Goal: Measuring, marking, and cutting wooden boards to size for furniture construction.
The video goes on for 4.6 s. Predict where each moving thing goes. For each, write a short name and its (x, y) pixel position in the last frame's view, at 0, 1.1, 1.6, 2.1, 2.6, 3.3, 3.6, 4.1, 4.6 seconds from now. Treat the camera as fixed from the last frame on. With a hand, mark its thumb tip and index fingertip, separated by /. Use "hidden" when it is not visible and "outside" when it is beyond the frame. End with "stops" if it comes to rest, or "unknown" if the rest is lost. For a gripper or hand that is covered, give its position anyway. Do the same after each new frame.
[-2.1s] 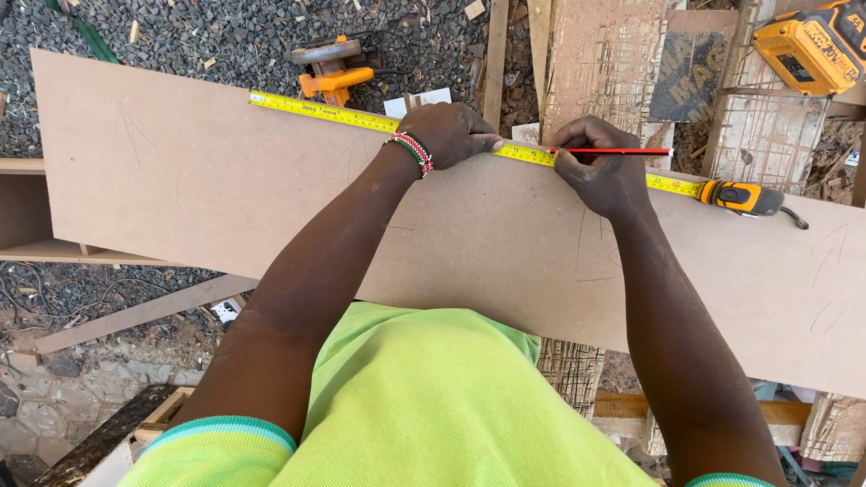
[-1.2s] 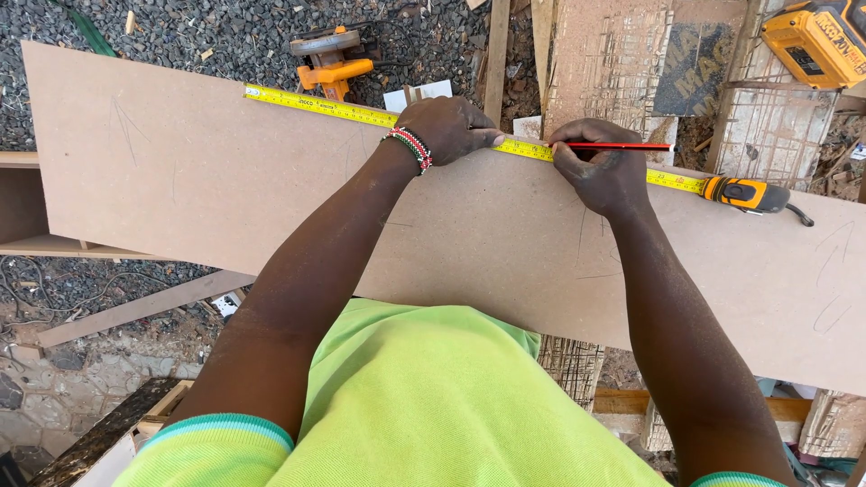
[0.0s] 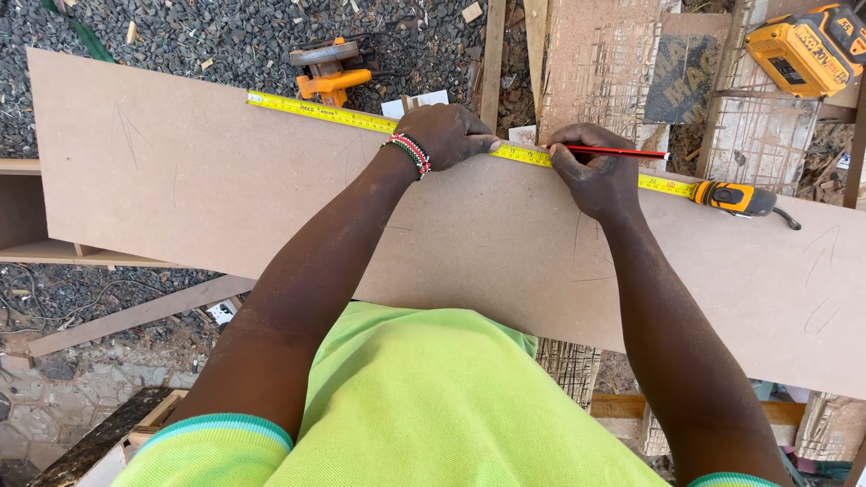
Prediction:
orange tape measure with yellow blade: (735, 198) (728, 207) (639, 349) (625, 379) (635, 397) (637, 393) (636, 395) (639, 388) (641, 382)
red and black pencil: (606, 150) (732, 219) (655, 356) (629, 393) (650, 400) (660, 392) (652, 385) (644, 375) (647, 367)
left hand: (498, 140)/(495, 141) (495, 147)/(491, 131) (447, 286)/(445, 225) (451, 361)/(450, 372) (446, 332)/(471, 333) (454, 322)/(474, 326) stops
right hand: (557, 141)/(550, 138) (695, 197)/(754, 196) (627, 334)/(664, 331) (606, 374)/(641, 374) (624, 381)/(658, 379) (617, 377)/(668, 366) (623, 373)/(658, 360) (631, 370)/(645, 361) (628, 360)/(645, 347)

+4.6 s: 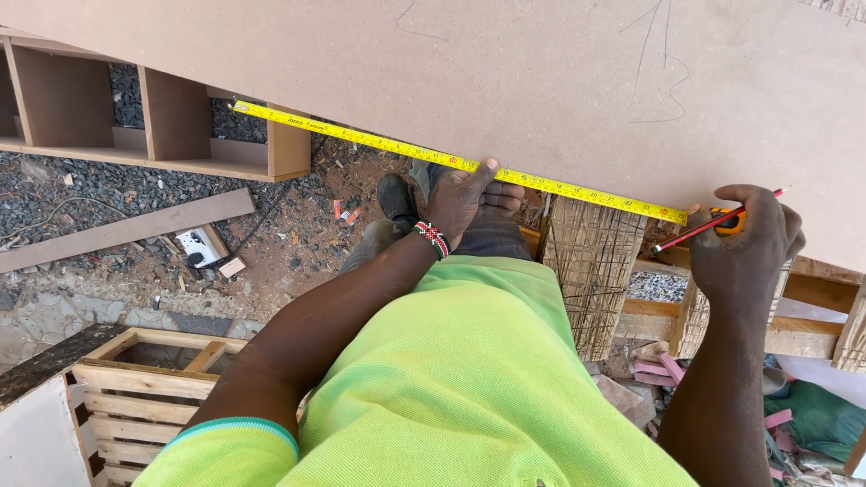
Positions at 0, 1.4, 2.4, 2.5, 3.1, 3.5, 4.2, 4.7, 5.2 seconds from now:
orange tape measure with yellow blade: (724, 221) (727, 226) (727, 227) (728, 228) (727, 227) (728, 228) (787, 244) (754, 237) (646, 337)
red and black pencil: (720, 221) (606, 168) (605, 173) (606, 172) (725, 239) (731, 249) (800, 272) (753, 257) (638, 351)
left hand: (496, 158)/(515, 185) (499, 157)/(515, 183) (500, 159)/(515, 183) (501, 159)/(515, 183) (502, 157)/(514, 187) (480, 139)/(484, 137) (478, 146)/(475, 160) (484, 152)/(507, 180) (471, 185)/(486, 184)
right hand: (697, 216)/(720, 198) (548, 174)/(543, 170) (545, 173)/(542, 170) (546, 172)/(543, 168) (696, 189)/(710, 177) (696, 224)/(742, 216) (757, 223)/(803, 234) (719, 228)/(771, 227) (618, 326)/(662, 328)

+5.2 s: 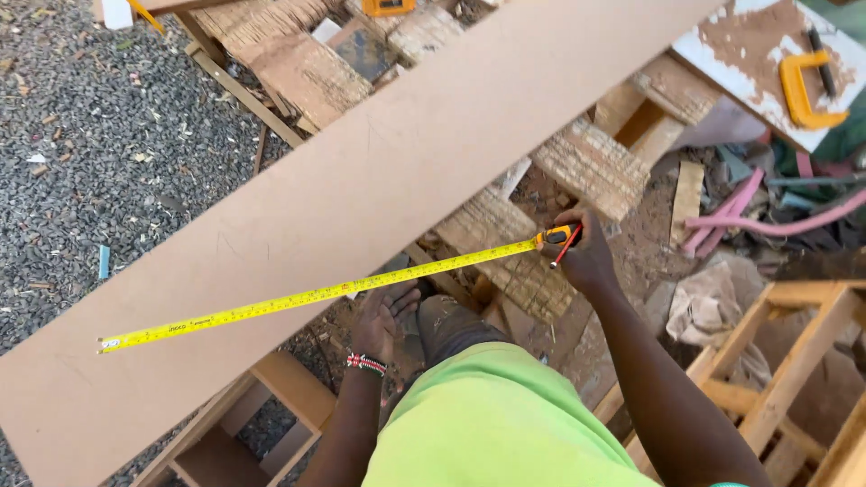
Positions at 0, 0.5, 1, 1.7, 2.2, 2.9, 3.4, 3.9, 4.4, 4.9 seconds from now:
orange tape measure with yellow blade: (558, 235) (634, 404) (690, 375) (811, 112) (762, 80) (796, 40) (775, 13) (756, 12) (748, 60) (771, 70)
red and black pencil: (566, 246) (650, 417) (706, 389) (836, 123) (788, 81) (830, 36) (806, 5) (784, 7) (778, 61) (795, 70)
left hand: (384, 284)/(396, 275) (451, 393)/(460, 378) (531, 347)/(531, 334) (577, 224)/(548, 221) (570, 212)/(549, 223) (478, 166)/(474, 166) (492, 161)/(492, 171) (574, 180)/(581, 178) (615, 198)/(605, 203) (671, 175)/(667, 181)
right hand: (538, 249)/(558, 222) (609, 412)/(637, 391) (665, 381)/(692, 363) (798, 130)/(808, 105) (752, 91)/(760, 68) (785, 49)/(796, 28) (766, 23)/(773, 3) (745, 28)/(756, 1) (738, 79)/(749, 51) (753, 92)/(763, 63)

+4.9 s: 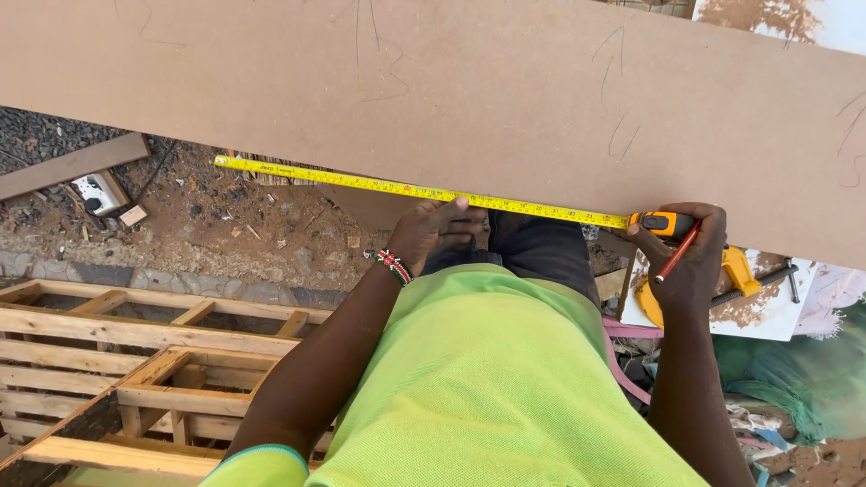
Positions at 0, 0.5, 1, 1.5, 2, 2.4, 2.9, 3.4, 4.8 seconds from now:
orange tape measure with yellow blade: (659, 223) (682, 235) (690, 233) (688, 230) (685, 231) (687, 226) (700, 227) (693, 224) (691, 225)
red and black pencil: (679, 252) (703, 261) (704, 255) (696, 255) (696, 252) (694, 245) (653, 213) (578, 189) (572, 191)
left hand: (467, 199)/(480, 209) (466, 186)/(482, 204) (475, 186)/(488, 205) stops
right hand: (632, 228)/(675, 214) (653, 239)/(699, 225) (664, 241)/(706, 221) (661, 238)/(707, 219) (661, 241)/(704, 216) (660, 239)/(708, 209) (593, 182)/(579, 179) (523, 189)/(524, 186) (520, 184)/(521, 183)

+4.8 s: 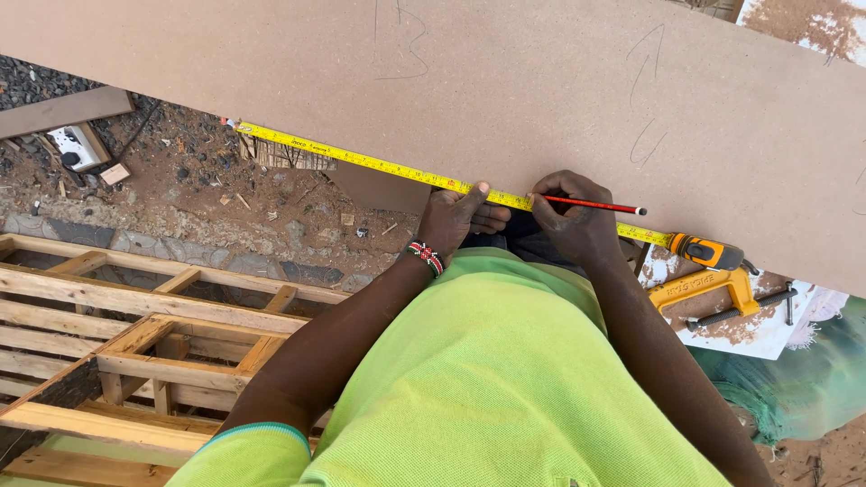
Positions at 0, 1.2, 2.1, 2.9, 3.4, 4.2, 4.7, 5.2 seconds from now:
orange tape measure with yellow blade: (706, 252) (795, 86) (809, 47) (829, 35) (831, 36) (825, 39) (825, 40) (820, 47)
red and black pencil: (587, 203) (801, 119) (812, 76) (818, 12) outside outside outside outside
left hand: (488, 184)/(502, 210) outside/(555, 42) outside outside outside outside outside outside
right hand: (534, 191)/(535, 190) (746, 107)/(790, 81) (772, 80)/(801, 49) outside/(785, 4) outside outside outside outside

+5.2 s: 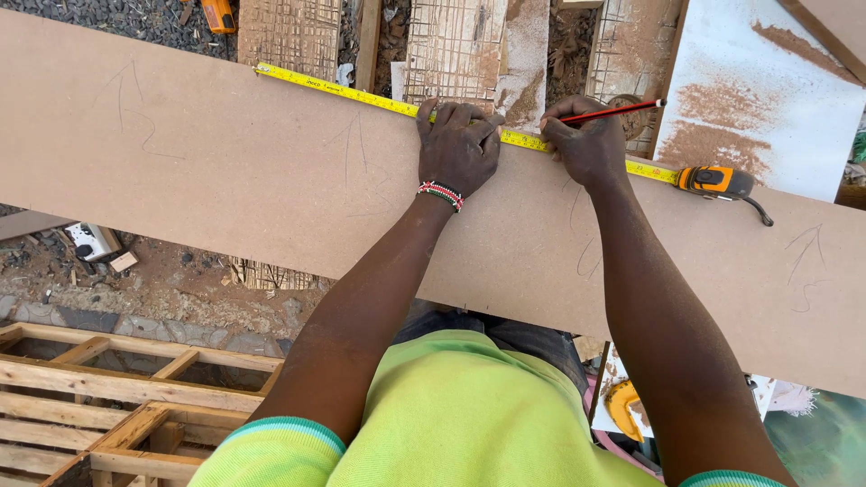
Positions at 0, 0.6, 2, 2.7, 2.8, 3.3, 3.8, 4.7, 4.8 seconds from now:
orange tape measure with yellow blade: (714, 180) (715, 183) (838, 405) outside outside outside outside outside outside
red and black pencil: (606, 112) (697, 194) (827, 403) outside outside outside outside (774, 360) (771, 359)
left hand: (492, 133)/(500, 117) (499, 129)/(504, 117) (599, 363)/(598, 346) (644, 360)/(664, 355) (641, 358)/(667, 356) (635, 356)/(670, 359) (640, 357)/(672, 359) (656, 362)/(675, 358) (656, 362)/(675, 359)
right hand: (545, 119)/(542, 117) (693, 170)/(727, 169) (796, 380)/(823, 373) (840, 402)/outside (840, 401)/outside (852, 407)/outside outside (719, 362)/(713, 357) (717, 361)/(713, 357)

